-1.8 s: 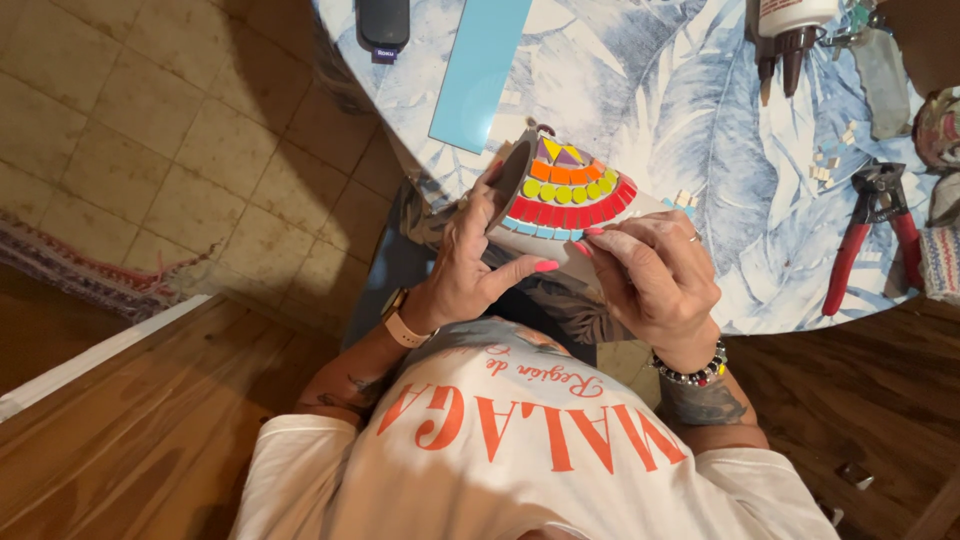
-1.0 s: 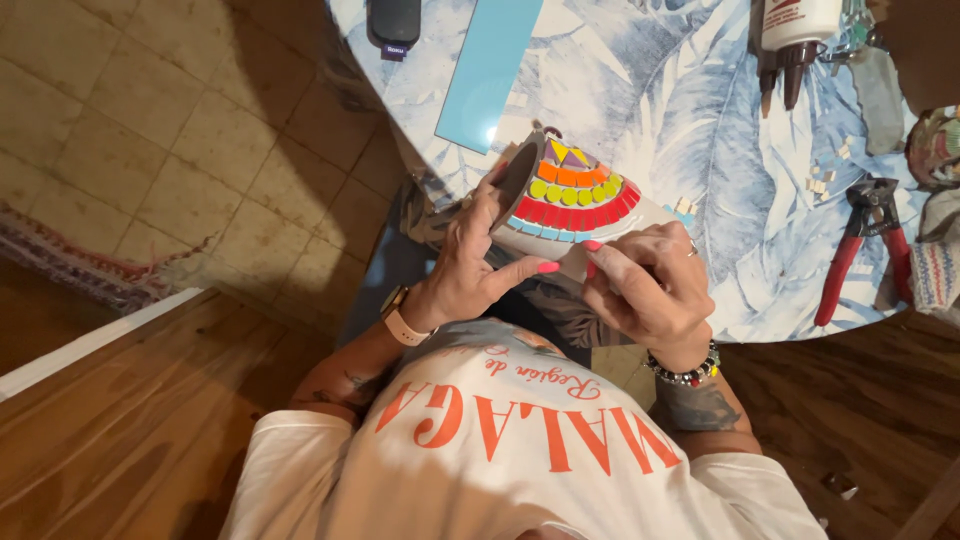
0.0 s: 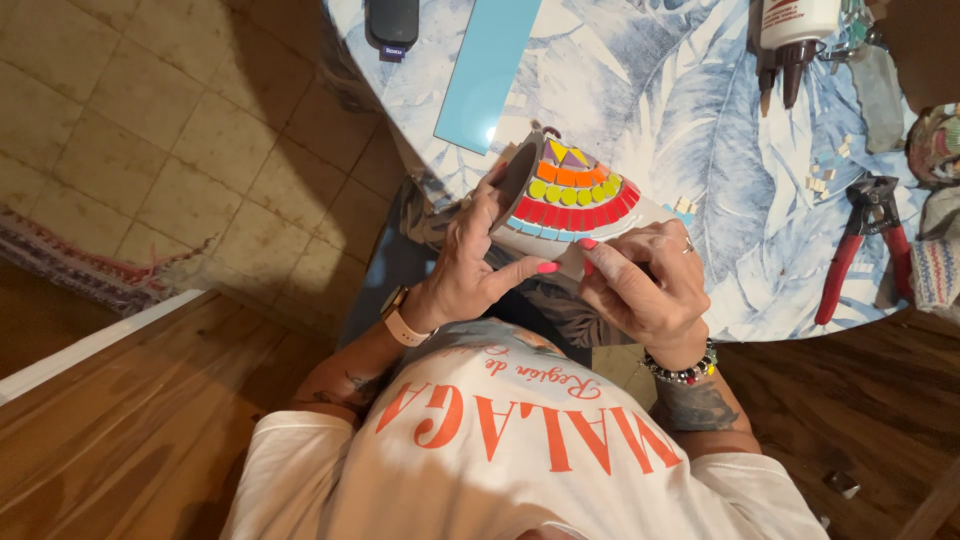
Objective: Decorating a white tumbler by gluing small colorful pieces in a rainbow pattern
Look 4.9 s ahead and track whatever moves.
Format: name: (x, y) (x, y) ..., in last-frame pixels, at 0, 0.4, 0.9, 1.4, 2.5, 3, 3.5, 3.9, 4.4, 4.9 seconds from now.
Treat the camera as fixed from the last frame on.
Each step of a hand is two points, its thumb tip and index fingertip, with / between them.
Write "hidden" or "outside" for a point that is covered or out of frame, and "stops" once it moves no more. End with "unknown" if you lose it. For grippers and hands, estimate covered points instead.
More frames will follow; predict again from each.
white tumbler with rainbow mosaic: (581, 210) (581, 210) (582, 211) (584, 215) (581, 209) (598, 243) (598, 244) (613, 235) (605, 227) (599, 224)
small light blue mosaic tile: (579, 235) (580, 236) (580, 236) (584, 241) (583, 238) (589, 243) (591, 242) (613, 257) (602, 238) (596, 230)
left hand: (554, 265)/(525, 191) (552, 266)/(525, 193) (554, 265)/(521, 184) (554, 269)/(524, 192) (548, 263)/(521, 197) (559, 280)/(528, 214) (566, 284)/(535, 217) (579, 295)/(550, 216) (571, 274)/(545, 191) (517, 244)/(531, 208)
right hand: (590, 257)/(589, 249) (589, 257)/(589, 249) (592, 257)/(593, 251) (597, 253)/(605, 248) (581, 271)/(578, 258) (608, 351)/(609, 348) (622, 338)/(701, 297) (589, 309)/(707, 266) (591, 305)/(703, 249) (556, 271)/(567, 275)

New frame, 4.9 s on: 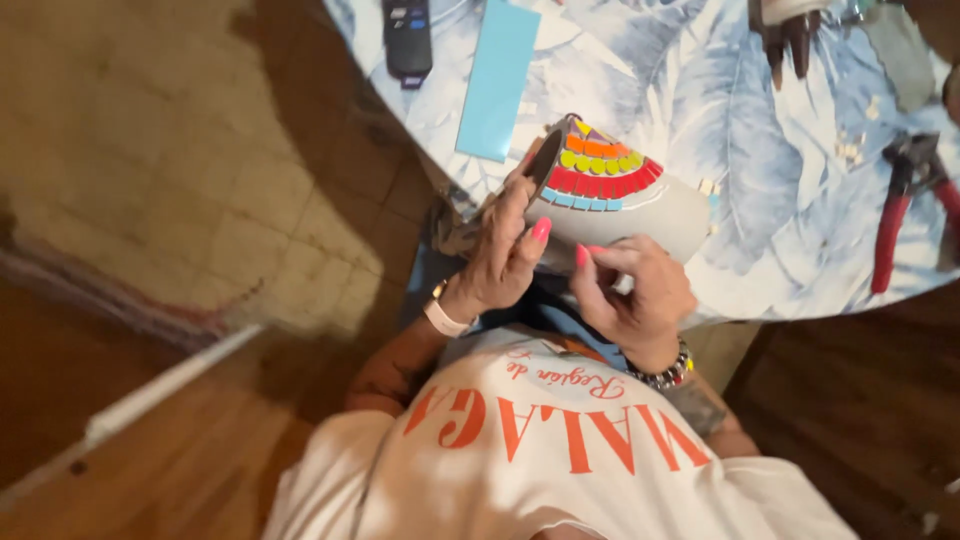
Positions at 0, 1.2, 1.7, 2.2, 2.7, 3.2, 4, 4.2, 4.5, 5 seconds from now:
white tumbler with rainbow mosaic: (615, 199) (618, 180) (615, 176) (612, 173) (614, 184) (616, 187) (615, 184) (616, 185) (616, 187) (623, 199)
left hand: (540, 226)/(550, 194) (538, 215)/(546, 201) (538, 208)/(545, 199) (533, 208)/(541, 203) (535, 205)/(542, 211) (538, 208)/(541, 211) (537, 208)/(539, 213) (539, 207)/(541, 211) (540, 210)/(543, 211) (549, 221)/(554, 185)
right hand: (581, 252)/(592, 254) (561, 201)/(579, 190) (559, 193)/(575, 191) (558, 199)/(578, 191) (572, 221)/(611, 228) (577, 223)/(615, 230) (575, 223)/(613, 227) (575, 224)/(612, 228) (577, 227)/(615, 231) (689, 254)/(719, 261)

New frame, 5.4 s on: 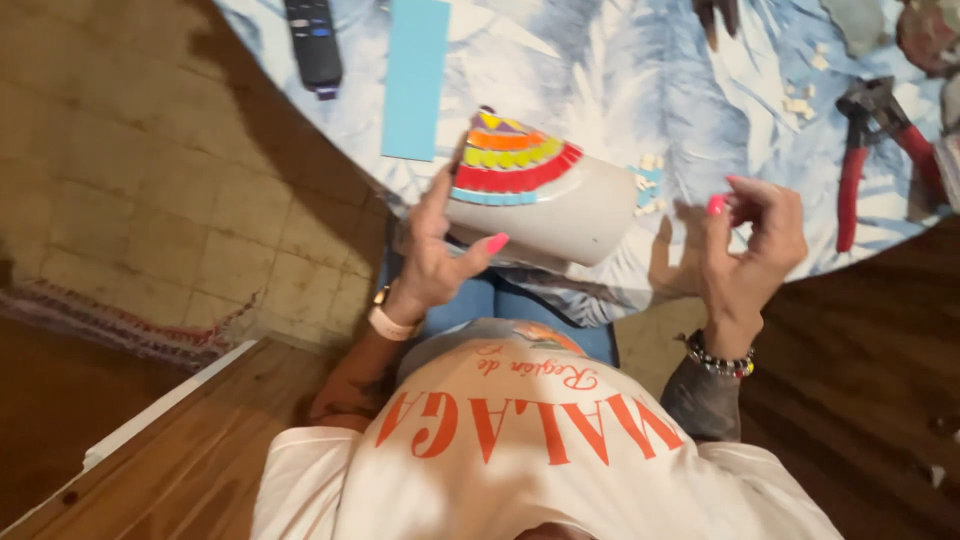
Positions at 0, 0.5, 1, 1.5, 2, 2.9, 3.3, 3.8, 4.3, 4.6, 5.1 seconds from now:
white tumbler with rainbow mosaic: (540, 192) (544, 180) (543, 176) (536, 179) (537, 201) (536, 194) (535, 197) (536, 185) (517, 175) (515, 167) (511, 168)
small light blue mosaic tile: (528, 198) (529, 181) (522, 169) (523, 165) (521, 190) (519, 181) (520, 185) (522, 182) (516, 183) stops
small light blue mosaic tile: hidden hidden hidden (669, 140) (637, 138) (637, 140) (641, 135) (648, 163) (546, 192) stops
left hand: (501, 238)/(466, 163) (509, 218)/(490, 162) (500, 203)/(481, 155) (477, 194)/(458, 136) (459, 195)/(484, 146) (456, 189)/(481, 144) (457, 187)/(483, 148) (454, 182)/(476, 138) (445, 187)/(481, 168) stops
right hand: (723, 199)/(728, 184) (656, 181)/(656, 165) (636, 177)/(645, 168) (675, 154)/(685, 141) (641, 153)/(656, 135) (661, 141)/(668, 134) (655, 137)/(660, 131) (650, 172)/(658, 163) (550, 199)/(562, 194) (560, 194)/(570, 183) (555, 183)/(561, 178)

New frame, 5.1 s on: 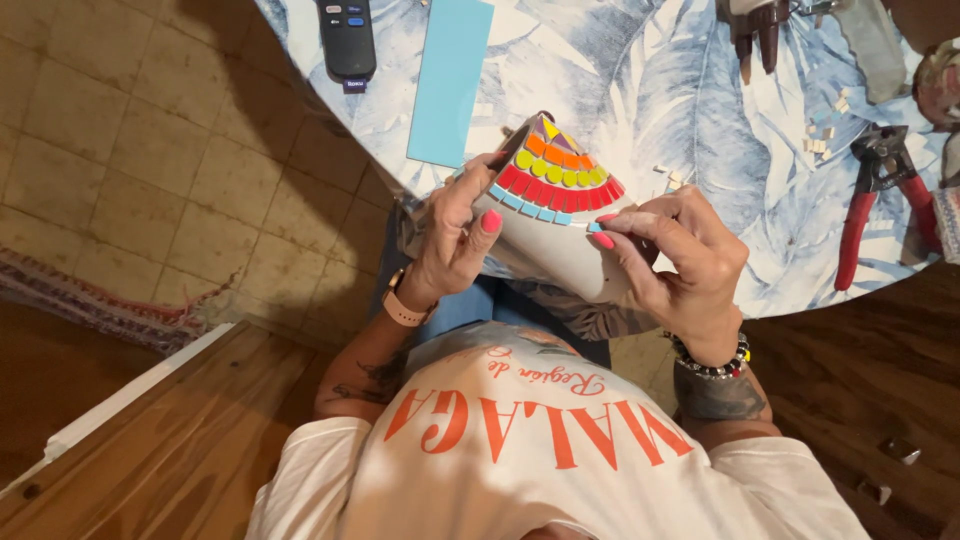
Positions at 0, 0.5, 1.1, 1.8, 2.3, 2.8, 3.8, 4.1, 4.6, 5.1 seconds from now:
small light blue mosaic tile: (594, 226) (575, 229) (575, 226) (574, 220) (572, 219) (576, 214) (585, 223) (585, 224) (575, 230) (577, 230)
small light blue mosaic tile: hidden hidden hidden hidden hidden hidden hidden (619, 268) (597, 244) (592, 236)
left hand: (497, 221)/(519, 198) (487, 228)/(517, 200) (474, 244)/(510, 208) (475, 240)/(503, 211) (477, 236)/(501, 213) (473, 234)/(506, 206) (452, 184)/(535, 157) (458, 187)/(536, 166) (437, 194)/(523, 158) (444, 202)/(518, 155)
right hand: (604, 226)/(612, 223) (586, 226)/(590, 228) (588, 227)/(595, 227) (590, 228)/(594, 222) (588, 223)/(594, 222) (628, 221)/(629, 212) (688, 169)/(689, 169) (636, 258)/(631, 263) (609, 250)/(618, 237) (606, 239)/(609, 234)

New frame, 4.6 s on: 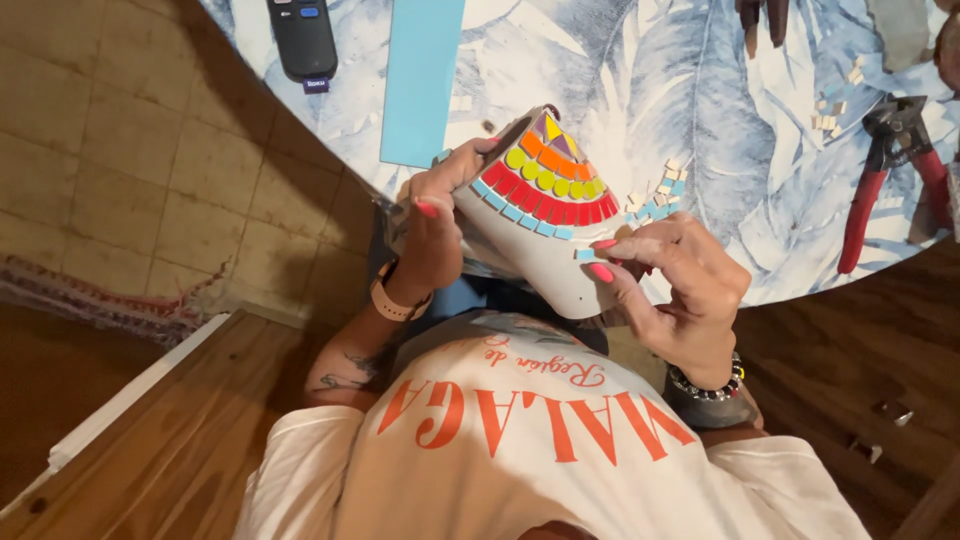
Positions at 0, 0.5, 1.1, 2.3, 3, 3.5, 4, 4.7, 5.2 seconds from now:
white tumbler with rainbow mosaic: (549, 214) (547, 213) (544, 204) (545, 223) (535, 226) (538, 226) (537, 233) stops
small light blue mosaic tile: (546, 229) (547, 231) (545, 225) (542, 249) (519, 248) stops
small light blue mosaic tile: (562, 234) (565, 234) (563, 228) (559, 253) (537, 255) stops
small light blue mosaic tile: (585, 255) (579, 245) (578, 232) (572, 251) (547, 259) (549, 259) (556, 260) (546, 260) (547, 257)
left hand: (409, 206)/(505, 151) (417, 214)/(500, 148) (421, 202)/(484, 205) (411, 229)/(477, 214) (407, 245)/(475, 224) (415, 245)/(472, 223) (410, 244)/(474, 223) (412, 242)/(474, 221) (408, 245)/(480, 217)
right hand: (598, 260)/(607, 247) (595, 248)/(597, 244) (599, 236)/(601, 229) (564, 267)/(589, 264) (560, 271)/(568, 265) (564, 267)/(570, 263) (585, 289)/(610, 265) (554, 270)/(569, 264) (557, 264)/(569, 258)

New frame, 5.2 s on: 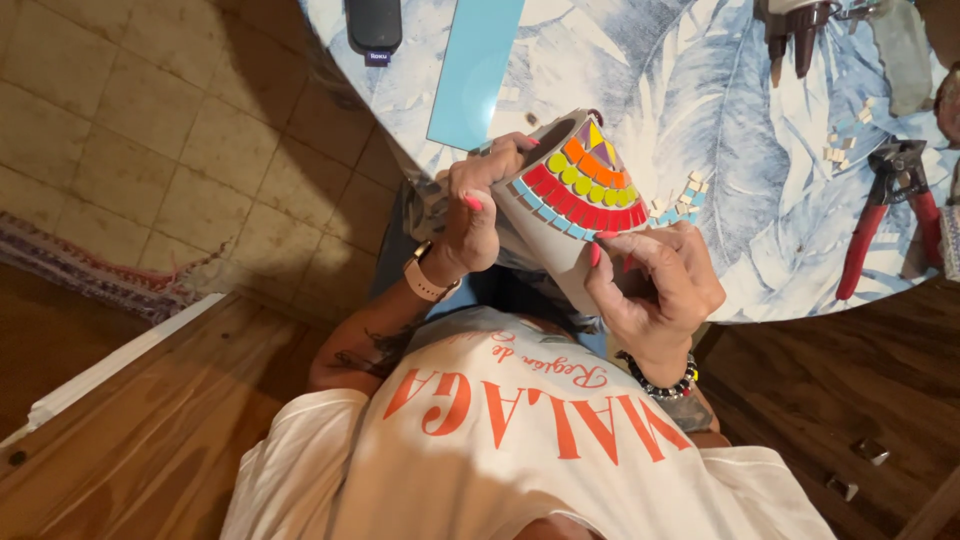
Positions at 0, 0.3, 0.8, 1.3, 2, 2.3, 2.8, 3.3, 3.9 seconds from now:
white tumbler with rainbow mosaic: (574, 210) (574, 210) (575, 210) (581, 211) (577, 211) (589, 215) (604, 228) (606, 216) (603, 217)
small light blue mosaic tile: (561, 224) (561, 223) (561, 225) (575, 233) (572, 233) (575, 238) (583, 238) (574, 228) (571, 229)
small light blue mosaic tile: (574, 231) (574, 231) (576, 233) (593, 238) (588, 239) (593, 243) (597, 247) (587, 237) (586, 238)
small light blue mosaic tile: (588, 235) (588, 235) (594, 237) (609, 242) (607, 240) (610, 247) (614, 255) (603, 244) (602, 246)
left hand: (464, 205)/(521, 196) (467, 203)/(523, 195) (461, 205)/(515, 199) (464, 203)/(525, 199) (456, 205)/(512, 202) (447, 204)/(520, 211) (479, 143)/(567, 166) (480, 132)/(535, 190) (475, 133)/(540, 189)
right hand: (597, 243)/(610, 237) (596, 243)/(609, 238) (607, 253)/(632, 242) (614, 246)/(630, 240) (610, 248)/(629, 240) (670, 275)/(691, 263) (795, 250)/(799, 244) (723, 224)/(729, 218) (705, 220)/(713, 216)

